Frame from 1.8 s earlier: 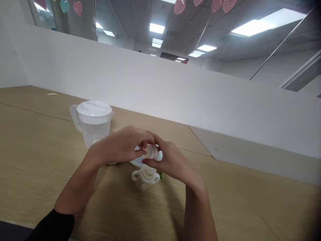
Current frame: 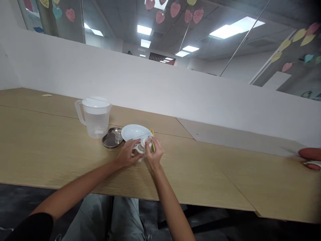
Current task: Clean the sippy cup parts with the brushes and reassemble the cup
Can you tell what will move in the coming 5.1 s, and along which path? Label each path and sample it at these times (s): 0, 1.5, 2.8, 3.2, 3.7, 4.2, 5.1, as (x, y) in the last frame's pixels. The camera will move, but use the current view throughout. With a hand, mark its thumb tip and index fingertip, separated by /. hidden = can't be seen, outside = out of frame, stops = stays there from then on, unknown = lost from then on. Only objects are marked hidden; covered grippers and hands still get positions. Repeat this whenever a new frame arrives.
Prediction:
clear plastic dome cap: (117, 135) (117, 135) (117, 135) (117, 135) (117, 135) (117, 135) (141, 139)
left hand: (142, 154)/(141, 141) (142, 154)/(139, 141) (142, 153)/(139, 140) (140, 153)/(140, 140) (141, 154)/(140, 139) (120, 133)/(121, 129) (136, 147)/(137, 141)

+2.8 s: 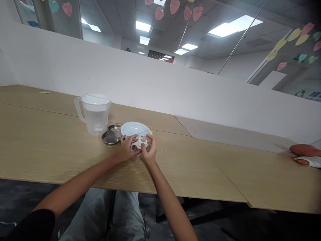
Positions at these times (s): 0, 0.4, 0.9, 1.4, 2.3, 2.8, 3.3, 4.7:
clear plastic dome cap: (116, 132) (116, 132) (116, 132) (116, 133) (141, 136) (142, 138) stops
left hand: (141, 150)/(138, 137) (140, 150)/(139, 137) (140, 151)/(139, 137) (119, 131)/(121, 127) (136, 143)/(137, 138) (137, 143)/(138, 132) (138, 144)/(140, 138) (139, 144)/(140, 138)
right hand: (142, 143)/(147, 136) (139, 141)/(146, 137) (139, 143)/(145, 136) (142, 144)/(146, 136) (140, 144)/(146, 134) (143, 143)/(146, 136) (144, 145)/(146, 142) (144, 145)/(145, 143)

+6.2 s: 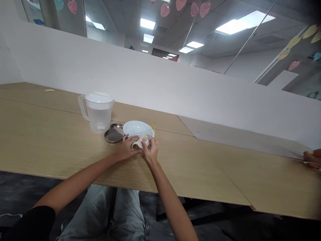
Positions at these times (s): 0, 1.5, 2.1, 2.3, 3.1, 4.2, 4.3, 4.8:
clear plastic dome cap: (146, 138) (159, 134) (159, 135) (158, 135) (149, 135) hidden hidden hidden
right hand: (143, 142)/(146, 136) (157, 136)/(165, 131) (158, 139)/(159, 136) (158, 139)/(159, 137) (152, 137)/(152, 135) (154, 138)/(149, 134) (153, 139)/(149, 136) (141, 143)/(145, 138)

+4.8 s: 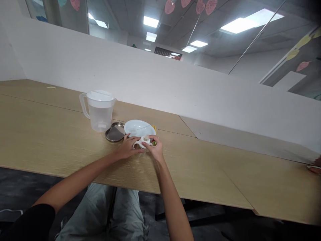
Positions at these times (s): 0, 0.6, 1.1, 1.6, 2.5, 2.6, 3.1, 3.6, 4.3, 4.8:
white lid ring with spout and straw: (146, 140) (146, 140) (149, 137) (156, 134) (172, 134) (172, 134) (168, 134) (161, 134) (155, 137) (154, 135)
right hand: (142, 142)/(146, 138) (148, 141)/(149, 134) (146, 141)/(149, 132) (153, 138)/(156, 130) (171, 137)/(173, 132) (171, 137)/(173, 132) (167, 137)/(169, 132) (159, 137)/(163, 131) (150, 138)/(155, 132) (151, 136)/(153, 132)

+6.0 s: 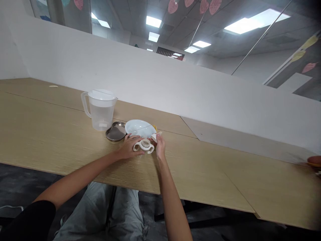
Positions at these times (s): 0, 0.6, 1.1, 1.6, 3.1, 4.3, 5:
white lid ring with spout and straw: (155, 137) (154, 136) (156, 138) (158, 137) (156, 137) (148, 136) (144, 135)
left hand: (145, 154)/(145, 140) (144, 153)/(145, 136) (136, 139)/(139, 134) (136, 138)/(137, 133) (139, 145)/(143, 139) (140, 146)/(143, 139) (82, 104)/(75, 103)
right hand: (158, 134)/(154, 135) (157, 134)/(152, 134) (160, 134)/(155, 134) (155, 135)/(156, 134) (152, 137)/(158, 134) (151, 137)/(147, 136) (160, 138)/(159, 137)

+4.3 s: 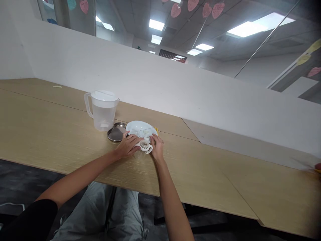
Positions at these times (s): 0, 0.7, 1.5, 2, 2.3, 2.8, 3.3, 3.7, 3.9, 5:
translucent pitcher with white lid: (104, 111) (104, 111) (115, 106) (122, 102) (125, 107) (128, 108) (136, 114) (139, 119) (136, 117) (107, 111)
left hand: (141, 147)/(144, 140) (84, 104)/(78, 103) unknown
right hand: (152, 138)/(148, 137) (162, 140)/(160, 139) (158, 142)/(158, 141) (161, 142)/(155, 145) (151, 144)/(148, 148) stops

